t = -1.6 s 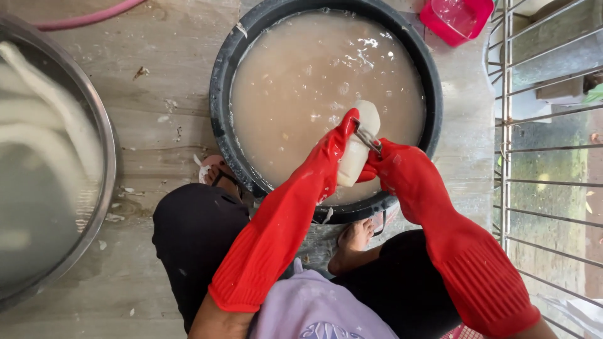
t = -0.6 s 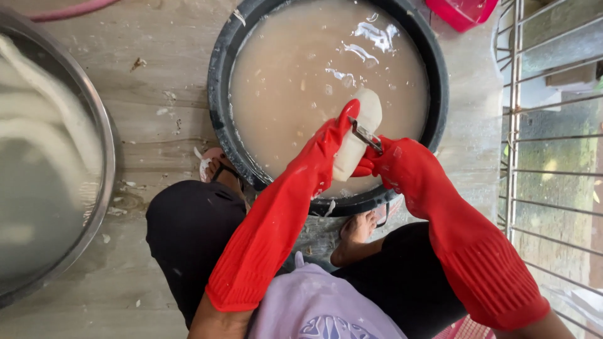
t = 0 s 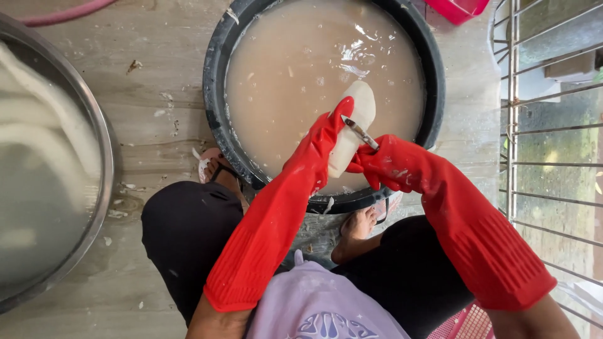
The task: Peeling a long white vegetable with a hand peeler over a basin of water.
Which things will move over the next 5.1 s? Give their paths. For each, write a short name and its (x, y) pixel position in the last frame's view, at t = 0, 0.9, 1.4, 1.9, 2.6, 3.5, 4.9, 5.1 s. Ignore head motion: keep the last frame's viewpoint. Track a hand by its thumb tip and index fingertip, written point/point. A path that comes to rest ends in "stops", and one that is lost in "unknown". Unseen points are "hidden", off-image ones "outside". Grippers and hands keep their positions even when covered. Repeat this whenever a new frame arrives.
peeled white root vegetable: (351, 129) (355, 134) (336, 123) (316, 128) (334, 109) (325, 102) (318, 101) (322, 105)
metal hand peeler: (364, 136) (383, 94) (380, 116) (343, 139) (370, 90) (355, 87) (320, 123) (351, 84)
left hand: (347, 99)/(358, 121) (368, 154)/(349, 118) (313, 126)/(312, 121) (304, 124)/(299, 137) (326, 101)/(327, 101) (334, 133)/(313, 102) (342, 116)/(313, 104) (328, 139)/(319, 119)
right hand: (367, 167)/(374, 186) (359, 79)/(341, 93) (365, 105)/(350, 108) (329, 134)/(330, 145) (360, 78)/(337, 86) (356, 92)/(356, 120) (341, 128)/(340, 139) (362, 86)/(354, 111)

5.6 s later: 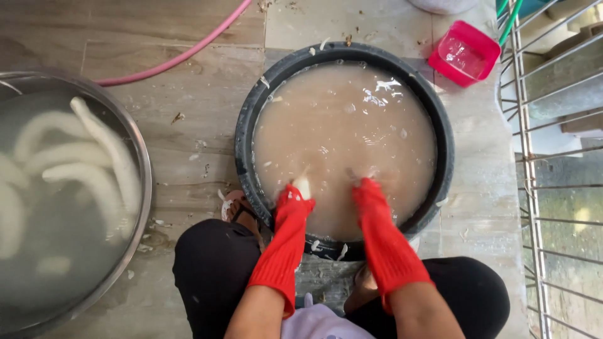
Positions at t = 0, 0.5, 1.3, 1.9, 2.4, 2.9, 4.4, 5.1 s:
peeled white root vegetable: (301, 187) (357, 165) (359, 172) (365, 179) (358, 176) (361, 186) (346, 183) (347, 184)
metal hand peeler: (356, 180) (392, 140) (376, 150) (388, 148) (389, 149) (395, 142) (368, 171) (374, 157)
left hand: (312, 199)/(296, 190) (372, 181)/(356, 165) (372, 188)/(363, 174) (352, 222)/(350, 202) (374, 187)/(371, 172) (367, 210)/(374, 189) (342, 185)/(360, 189) (336, 177)/(365, 183)
right hand: (358, 186)/(360, 187) (375, 134)/(354, 133) (384, 168)/(383, 165) (400, 160)/(389, 161) (390, 161)/(379, 183) (397, 151)/(384, 162) (380, 173)/(381, 184) (371, 172)/(372, 175)

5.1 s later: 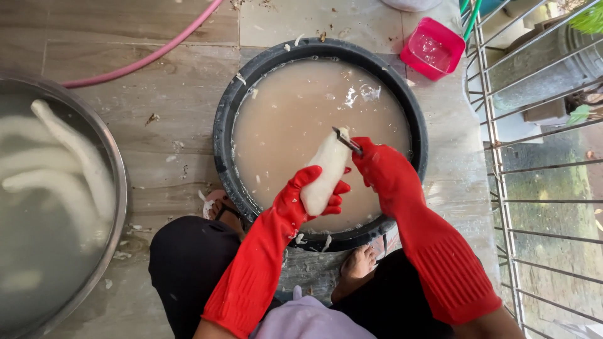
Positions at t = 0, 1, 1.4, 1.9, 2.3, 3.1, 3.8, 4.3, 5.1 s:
peeled white root vegetable: (326, 171) (320, 171) (314, 163) (321, 166) (319, 165) (325, 165) (288, 167) (310, 164) (316, 167)
metal hand peeler: (351, 144) (341, 148) (328, 176) (337, 165) (338, 163) (342, 148) (363, 162) (342, 135) (360, 135)
left hand: (314, 165)/(343, 170) (308, 166)/(339, 175) (304, 165)/(331, 172) (307, 164)/(338, 172) (308, 162)/(338, 171) (320, 163)/(338, 169) (299, 179)/(276, 165) (315, 156)/(320, 164) (305, 154)/(313, 148)
right hand: (348, 158)/(350, 162) (337, 177)/(342, 176) (336, 191)/(344, 184) (342, 177)/(345, 178) (349, 203)/(343, 181) (355, 176)/(350, 172) (354, 166)/(358, 168) (324, 132)/(316, 133) (343, 129)/(330, 119)

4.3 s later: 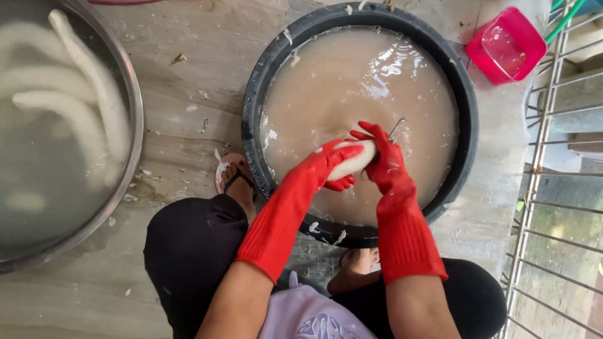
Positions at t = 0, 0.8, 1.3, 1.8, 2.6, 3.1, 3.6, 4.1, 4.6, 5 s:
peeled white root vegetable: (350, 159) (359, 167) (332, 160) (342, 148) (348, 177) (337, 172) (360, 166) (360, 175) (360, 175) (356, 178)
metal hand peeler: (392, 135) (415, 142) (370, 196) (370, 175) (377, 174) (395, 170) (385, 151) (399, 173) (405, 168) (395, 168)
left hand: (360, 154)/(360, 161) (359, 157)/(366, 149) (331, 135)/(326, 136) (341, 109)/(332, 109) (360, 136)/(359, 136) (332, 192)/(328, 174) (356, 175)/(348, 165) (368, 179)/(370, 178) (361, 161)/(366, 182) (371, 162)/(376, 181)
right hand: (374, 127)/(362, 124) (398, 130)/(387, 115) (348, 176)/(351, 161) (356, 176)/(356, 163) (336, 165)/(338, 184) (388, 177)/(392, 171) (370, 143)/(367, 135) (395, 150)/(381, 131) (398, 148)/(385, 136) (384, 150)/(375, 140)

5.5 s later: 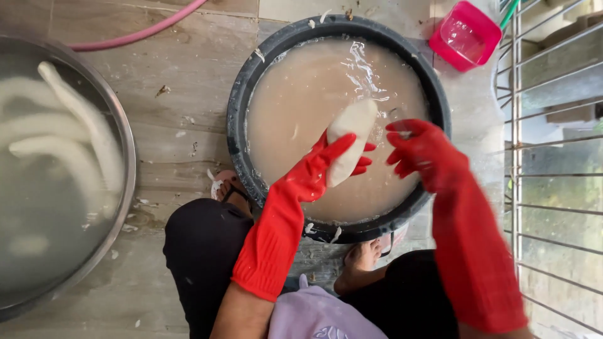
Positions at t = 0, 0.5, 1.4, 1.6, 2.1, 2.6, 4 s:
peeled white root vegetable: (350, 140) (335, 138) (353, 144) (352, 144) (355, 148) (355, 139) (365, 153)
metal hand peeler: (403, 130) (385, 130) (368, 154) (372, 143) (363, 154) (379, 143) (385, 129)
left hand: (337, 138)/(355, 148) (319, 114)/(352, 121) (345, 115)/(366, 124) (350, 113)/(363, 120) (344, 115)/(357, 116) (345, 105)/(362, 107) (381, 156)/(380, 129)
right hand: (390, 133)/(389, 129) (383, 146)/(373, 148) (379, 151)/(378, 191) (378, 151)/(373, 167) (365, 164)/(367, 181) (379, 163)/(382, 181) (395, 142)/(389, 162)

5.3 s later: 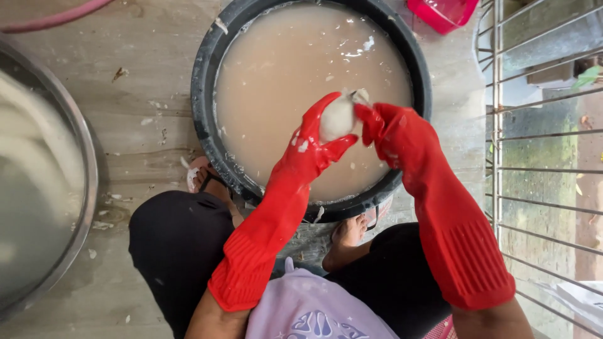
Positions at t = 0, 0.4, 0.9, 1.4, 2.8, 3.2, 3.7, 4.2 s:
peeled white root vegetable: (339, 119) (341, 119) (314, 120) (262, 133) (325, 116) (305, 127) (319, 132) (295, 139)
metal hand peeler: (358, 100) (374, 90) (367, 90) (373, 126) (365, 119) (345, 139) (358, 136) (367, 129)
left hand: (359, 145)/(336, 96) (358, 144)/(336, 93) (341, 115)/(319, 88) (274, 140)/(247, 124) (290, 100)/(302, 89) (249, 100)/(275, 96) (262, 111)/(286, 95) (261, 109)/(283, 98)
right hand: (371, 116)/(365, 138) (381, 104)/(374, 130) (369, 97)/(366, 124) (368, 122)/(367, 133) (369, 90)/(346, 92) (355, 109)/(336, 104) (369, 112)/(353, 104) (359, 100)/(339, 106)

